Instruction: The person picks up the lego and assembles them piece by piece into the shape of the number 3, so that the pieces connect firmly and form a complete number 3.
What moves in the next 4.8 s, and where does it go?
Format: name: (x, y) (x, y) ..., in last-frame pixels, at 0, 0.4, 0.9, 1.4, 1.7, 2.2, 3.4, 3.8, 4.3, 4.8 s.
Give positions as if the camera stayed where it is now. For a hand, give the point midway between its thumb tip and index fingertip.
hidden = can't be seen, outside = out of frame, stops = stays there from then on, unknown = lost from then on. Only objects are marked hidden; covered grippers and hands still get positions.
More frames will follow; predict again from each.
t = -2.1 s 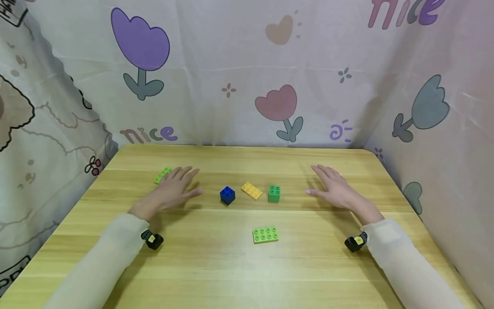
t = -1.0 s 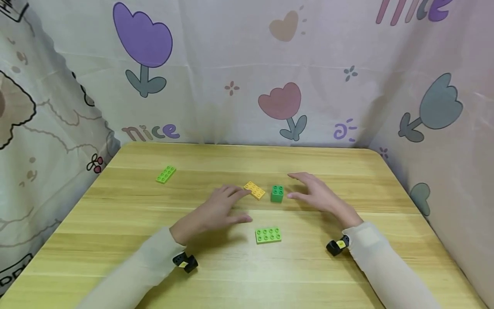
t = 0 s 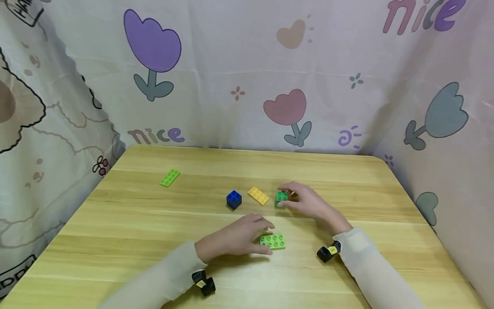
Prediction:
lime green 2x4 lego plate: (272, 242) (272, 241) (272, 238) (266, 229) stops
green 2x2 lego brick: (281, 200) (282, 199) (282, 199) (281, 200) (281, 199) (282, 198) (276, 215) (275, 220) (273, 224) (272, 224)
left hand: (269, 243) (268, 245) (266, 243) (260, 234) stops
right hand: (275, 198) (275, 199) (275, 199) (274, 199) (274, 198) (274, 198) (269, 217) (268, 222) (267, 226) (266, 229)

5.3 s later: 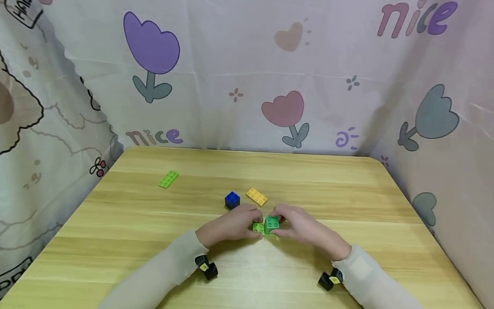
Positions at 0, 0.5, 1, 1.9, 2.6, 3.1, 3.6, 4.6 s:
left hand: (256, 234) (255, 234) (256, 235) (255, 204) (253, 198) (253, 200) (254, 195) (253, 210)

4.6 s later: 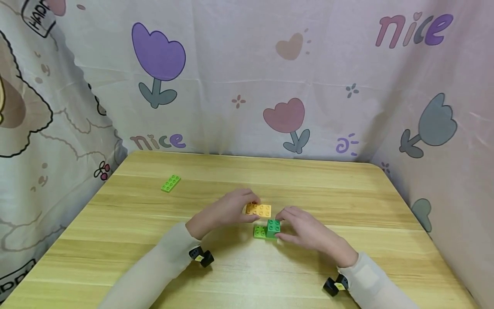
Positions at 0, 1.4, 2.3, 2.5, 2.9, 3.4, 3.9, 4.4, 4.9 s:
yellow 2x4 lego plate: (259, 209) (269, 223) stops
left hand: (255, 214) (268, 228) (267, 228) (268, 228) (267, 228) (268, 229) (266, 229) (260, 228) (260, 227)

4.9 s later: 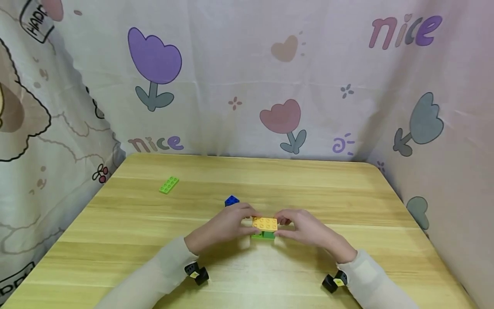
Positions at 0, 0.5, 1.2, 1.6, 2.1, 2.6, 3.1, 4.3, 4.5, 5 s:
blue 2x2 lego brick: (232, 202) (232, 202) (232, 203) (233, 203) (232, 201) (233, 201) (241, 197) (265, 211) (268, 213) (271, 216)
left hand: (256, 226) (245, 209) (235, 203) (232, 203) (230, 201) (233, 199) (240, 198) (265, 213) (268, 216) (271, 219)

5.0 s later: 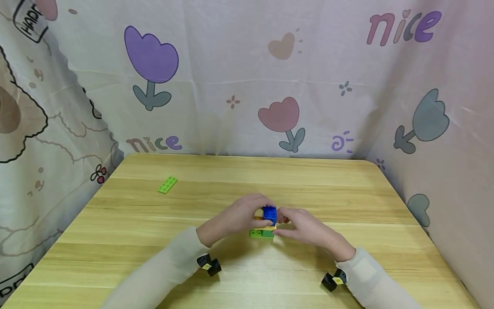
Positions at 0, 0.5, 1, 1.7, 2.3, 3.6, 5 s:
left hand: (270, 218) (271, 219) (270, 220) (270, 223) (270, 224) (266, 221) (223, 189)
right hand: (269, 230) (270, 231) (269, 231) (270, 232) (270, 232) (269, 220) (268, 220)

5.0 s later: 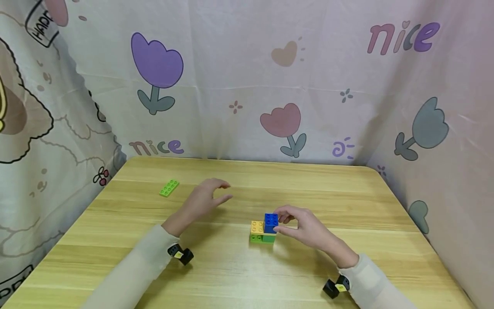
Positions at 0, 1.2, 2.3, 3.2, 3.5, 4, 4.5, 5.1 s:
lime green 2x4 lego plate: (169, 188) (169, 188) (172, 183) (182, 177) (192, 177) (211, 181) (227, 190) (247, 202)
left hand: (225, 192) (178, 179) (166, 184) (179, 178) (188, 177) (211, 182) (229, 193) (250, 206)

